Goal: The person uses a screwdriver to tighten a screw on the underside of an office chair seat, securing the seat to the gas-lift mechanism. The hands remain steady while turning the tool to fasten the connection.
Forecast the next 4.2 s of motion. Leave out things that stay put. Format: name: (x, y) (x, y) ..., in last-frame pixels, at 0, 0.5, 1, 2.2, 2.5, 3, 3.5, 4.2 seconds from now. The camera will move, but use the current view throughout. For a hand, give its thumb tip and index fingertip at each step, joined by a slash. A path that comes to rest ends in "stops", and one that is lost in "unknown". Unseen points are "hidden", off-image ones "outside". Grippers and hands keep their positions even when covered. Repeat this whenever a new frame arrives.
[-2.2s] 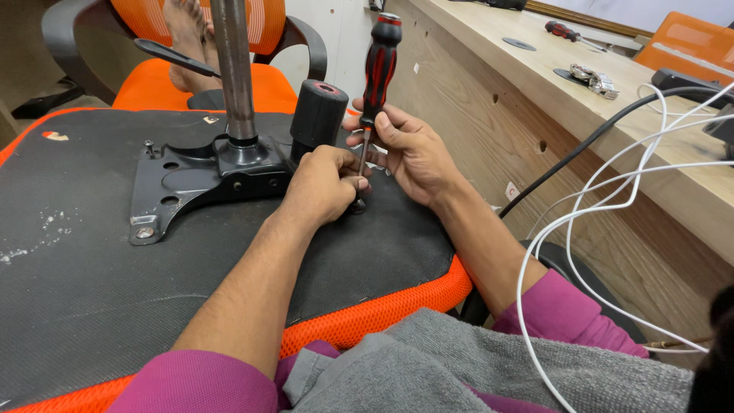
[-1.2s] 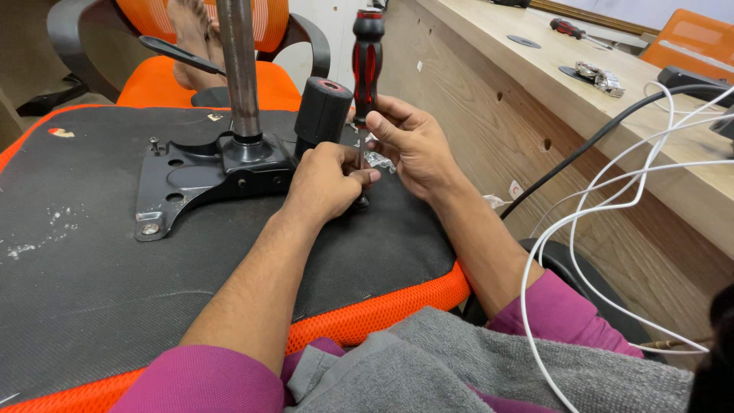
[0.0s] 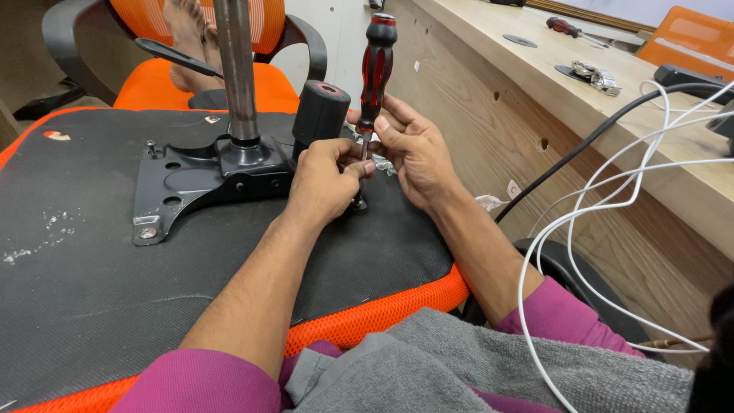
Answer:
left hand: (371, 164)/(367, 163) (378, 177)/(360, 170) (378, 171)/(363, 164) (376, 167)/(370, 173) (382, 179)/(363, 175) (374, 173)/(365, 168) (368, 166)/(373, 162) (372, 174)/(371, 173)
right hand: (380, 121)/(369, 93) (376, 121)/(368, 102) (373, 120)/(368, 124) (382, 118)/(367, 110) (374, 122)/(370, 107) (375, 121)/(372, 106) (377, 118)/(355, 111) (377, 118)/(358, 105)

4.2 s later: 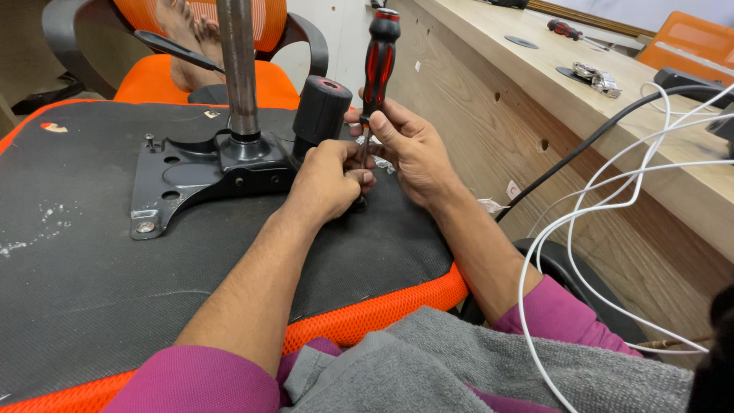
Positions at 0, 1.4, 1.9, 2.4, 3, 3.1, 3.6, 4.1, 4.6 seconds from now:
left hand: (372, 172)/(371, 171) (376, 180)/(364, 174) (376, 181)/(367, 174) (374, 183)/(366, 174) (376, 184)/(361, 181) (374, 178)/(359, 181) (373, 175)/(358, 178) stops
right hand: (378, 116)/(360, 103) (379, 118)/(369, 108) (380, 116)/(370, 113) (375, 120)/(367, 113) (365, 124)/(370, 93) (367, 121)/(362, 94) (372, 114)/(361, 97) stops

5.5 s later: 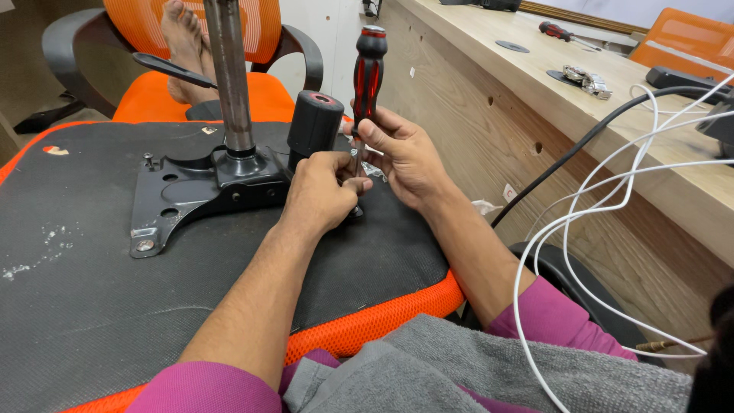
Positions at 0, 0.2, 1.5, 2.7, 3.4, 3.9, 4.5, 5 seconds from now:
left hand: (368, 183)/(356, 185) (365, 180)/(362, 183) (356, 168)/(363, 167) (365, 176)/(356, 176) (372, 181)/(359, 179) (362, 174)/(363, 175) (366, 176)/(361, 177) (372, 176)/(360, 175)
right hand: (367, 125)/(354, 109) (375, 120)/(347, 115) (359, 130)/(349, 114) (368, 121)/(357, 111) (368, 127)/(367, 125) (366, 125)/(351, 119) stops

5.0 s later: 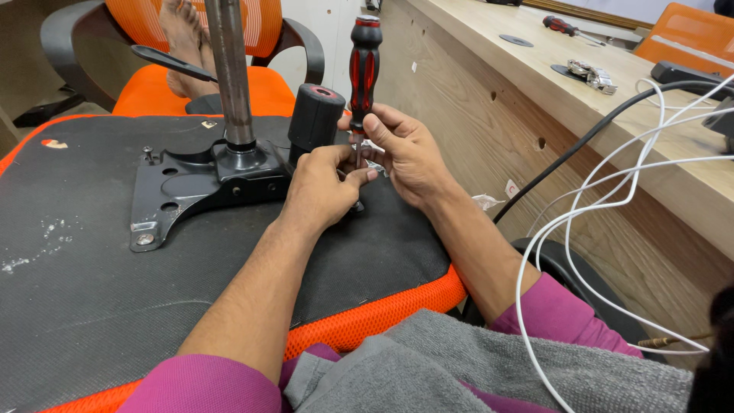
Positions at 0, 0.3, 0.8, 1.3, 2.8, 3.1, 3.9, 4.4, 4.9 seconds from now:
right hand: (370, 118)/(352, 109) (362, 126)/(355, 118) (371, 117)/(352, 115) (369, 114)/(349, 116) (360, 123)/(356, 108) (367, 119)/(347, 116) (354, 127)/(352, 111) (368, 123)/(354, 113) (374, 113)/(350, 108)

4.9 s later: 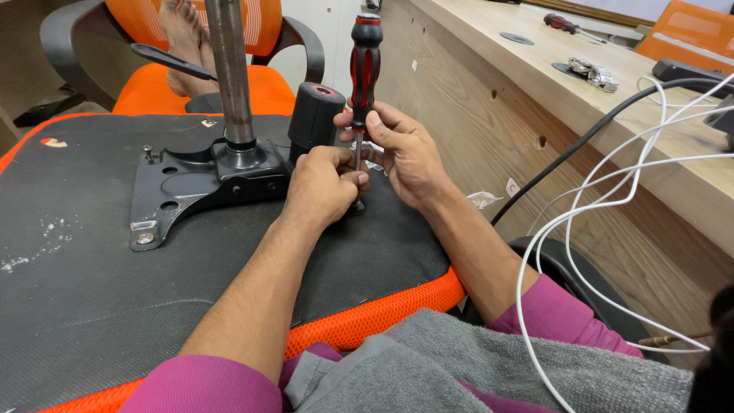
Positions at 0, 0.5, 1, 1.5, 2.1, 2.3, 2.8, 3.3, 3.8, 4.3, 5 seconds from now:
red and black screwdriver: (362, 99) (369, 98) (373, 99) (377, 100) (376, 99) (368, 100) (371, 100) (370, 100) (357, 101) stops
right hand: (373, 112)/(349, 107) (370, 116)/(355, 95) (373, 117)/(367, 100) (360, 127)/(360, 106) (366, 118)/(353, 102) (370, 122)/(361, 103) (363, 128)/(357, 107) (371, 120)/(358, 109) (368, 123)/(348, 112) (376, 116)/(357, 106) (369, 121)/(354, 100)

